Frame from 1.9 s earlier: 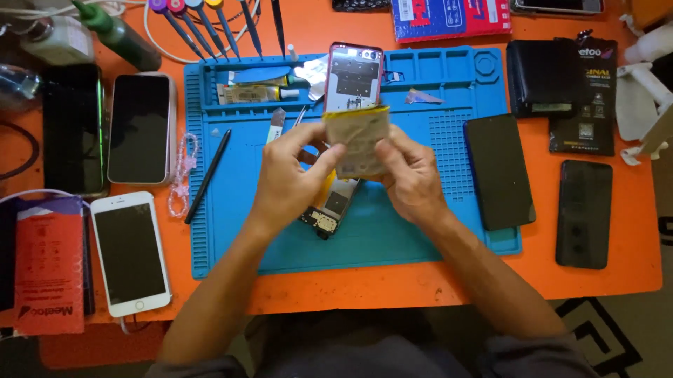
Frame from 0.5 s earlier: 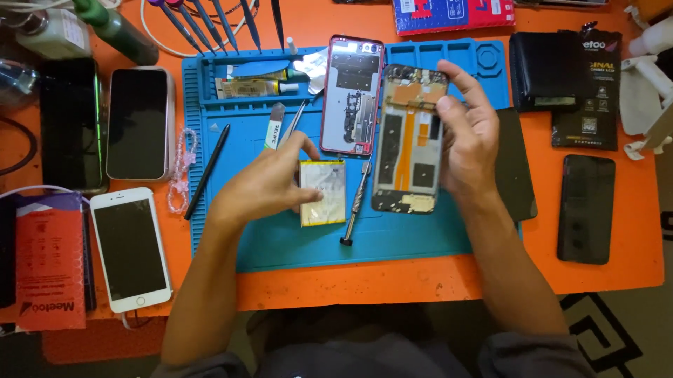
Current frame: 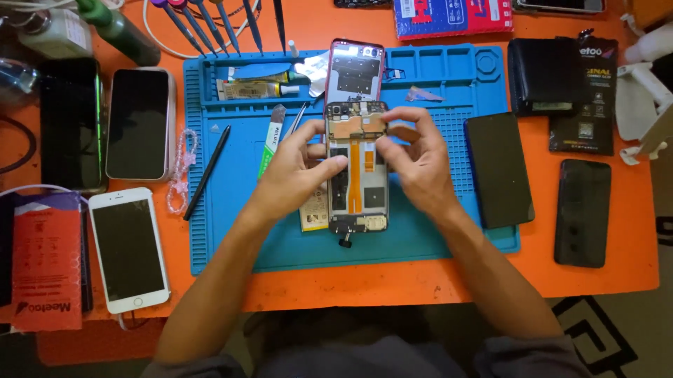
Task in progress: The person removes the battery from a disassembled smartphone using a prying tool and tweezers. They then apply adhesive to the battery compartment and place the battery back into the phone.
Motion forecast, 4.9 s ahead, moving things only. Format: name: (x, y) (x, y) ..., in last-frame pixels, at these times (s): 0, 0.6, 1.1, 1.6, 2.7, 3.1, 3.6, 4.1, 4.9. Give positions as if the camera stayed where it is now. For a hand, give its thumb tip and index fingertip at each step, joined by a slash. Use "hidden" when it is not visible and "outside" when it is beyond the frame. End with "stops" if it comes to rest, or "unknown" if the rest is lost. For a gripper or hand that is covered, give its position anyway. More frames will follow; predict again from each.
phone frame with screen and orange flex cables: (356, 167) (344, 177) (346, 180) (342, 188) (332, 183) (333, 186) (325, 184) (328, 183) (332, 184)
phone motherboard with copper shielding: (355, 122) (342, 132) (343, 135) (347, 147) (356, 131) (348, 143) (342, 144) (339, 146) (340, 154)
left hand: (351, 160)/(350, 127) (348, 148)/(347, 125) (355, 160)/(348, 126) (357, 167)/(352, 130) (338, 158)/(335, 129) (342, 154)/(328, 117) (347, 139)/(347, 145) (342, 143)/(337, 146) (347, 150)/(341, 151)
right hand: (374, 141)/(382, 120) (362, 161)/(361, 152) (366, 161)/(361, 154) (362, 159)/(360, 141) (364, 159)/(394, 130) (359, 167)/(380, 144) (361, 160)/(367, 138) (367, 146)/(367, 138) (366, 148)/(373, 138)

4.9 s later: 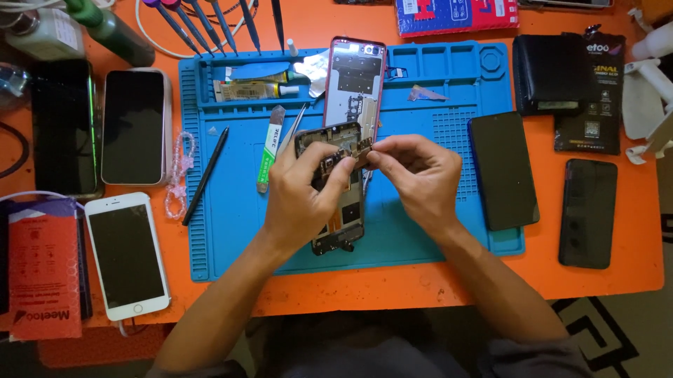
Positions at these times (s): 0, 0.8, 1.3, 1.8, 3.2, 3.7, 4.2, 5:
phone frame with screen and orange flex cables: (334, 190) (330, 193) (332, 194) (320, 185) (321, 186) (348, 157) (350, 156) (361, 170)
phone motherboard with copper shielding: (343, 160) (339, 152) (342, 158) (323, 142) (355, 122) hidden hidden hidden
left hand: (350, 155)/(343, 157) (340, 152)/(341, 154) (343, 157)/(342, 156) (326, 139)/(329, 144) (330, 146)/(338, 147) (334, 142)/(309, 75) (334, 144)/(342, 106) (344, 148)/(349, 108)
right hand: (369, 153)/(376, 143) (375, 162)/(389, 141) (368, 163)/(373, 150) (374, 163)/(388, 148) (377, 129)/(375, 109) (366, 163)/(364, 119) (368, 159)/(368, 117) (373, 154)/(371, 110)

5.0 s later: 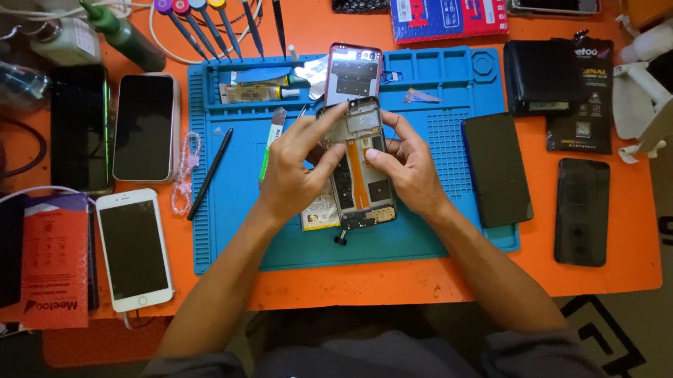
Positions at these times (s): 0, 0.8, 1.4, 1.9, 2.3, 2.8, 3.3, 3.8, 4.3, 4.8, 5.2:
phone frame with screen and orange flex cables: (356, 164) (361, 185) (349, 135) (346, 96) (324, 105) (360, 127) (355, 148) stops
left hand: (340, 143)/(344, 104) (321, 134)/(333, 129) (322, 130)/(307, 92) (344, 150)/(334, 100) (286, 118)/(336, 119) (335, 145)/(332, 106) (339, 150)/(348, 133) (344, 153)/(350, 131) (342, 155)/(344, 124) (344, 153)/(350, 134) (345, 155)/(351, 136)
right hand: (368, 149)/(366, 108) (364, 162)/(356, 118) (380, 152)/(372, 106) (352, 188)/(338, 134) (373, 157)/(361, 126) (378, 146)/(374, 104) (374, 155)/(361, 121) (379, 155)/(362, 120) (378, 159)/(361, 122) (368, 153)/(369, 106) (370, 151)/(365, 125)

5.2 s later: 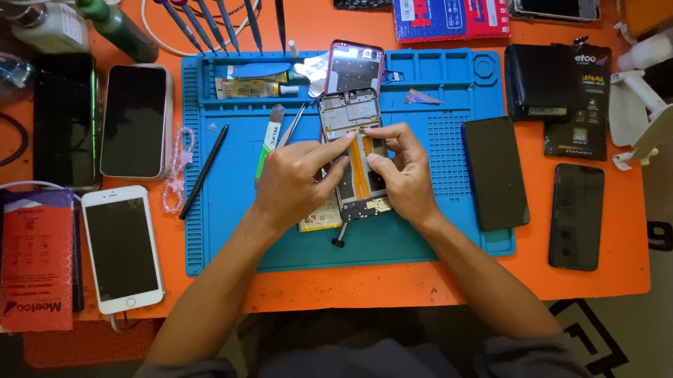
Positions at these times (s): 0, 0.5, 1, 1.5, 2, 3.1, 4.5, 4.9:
phone frame with screen and orange flex cables: (354, 154) (357, 149) (352, 147) (355, 144) (356, 142) (347, 193) (344, 158) (359, 133)
left hand: (345, 156)/(352, 137) (334, 141)/(313, 90) (332, 141)/(337, 124) (336, 141)/(339, 121) (334, 140)/(305, 103) (333, 150)/(332, 125) (316, 128)/(304, 113) (306, 121)/(287, 93)
right hand: (371, 152)/(367, 126) (373, 149)/(399, 93) (383, 142)/(366, 117) (391, 136)/(368, 113) (385, 135)/(361, 120) (359, 167)/(337, 159) (370, 146)/(351, 138) (392, 136)/(377, 118)

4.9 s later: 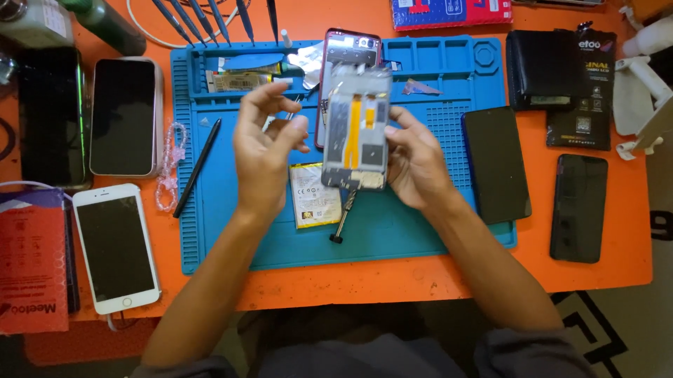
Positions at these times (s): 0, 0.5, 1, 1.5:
phone frame with screen and orange flex cables: (356, 127) (364, 107) (357, 101) (358, 114)
left hand: (300, 116)/(281, 87) (332, 141)/(339, 116) (325, 142)/(331, 112) (327, 159)/(344, 120)
right hand: (390, 130)/(375, 112) (394, 129)/(381, 92) (383, 150)/(376, 94) (388, 134)/(375, 125)

